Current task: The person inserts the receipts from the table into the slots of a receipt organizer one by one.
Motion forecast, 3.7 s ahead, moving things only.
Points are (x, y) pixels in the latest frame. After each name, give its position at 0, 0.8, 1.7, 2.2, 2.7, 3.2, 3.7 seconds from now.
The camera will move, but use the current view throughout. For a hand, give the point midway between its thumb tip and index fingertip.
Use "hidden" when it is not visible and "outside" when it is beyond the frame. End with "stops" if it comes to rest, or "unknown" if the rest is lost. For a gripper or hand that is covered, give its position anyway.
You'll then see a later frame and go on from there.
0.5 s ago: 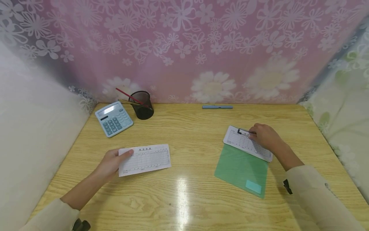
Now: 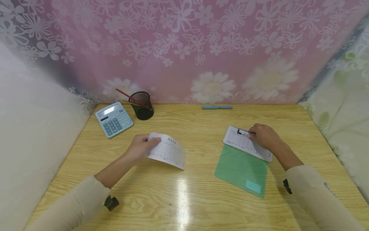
white printed receipt: (166, 151) (233, 139) (242, 150) (247, 149) (248, 147) (248, 144) (248, 143)
left hand: (166, 139) (221, 131) (225, 145) (233, 147) (232, 143) (231, 139) (233, 139)

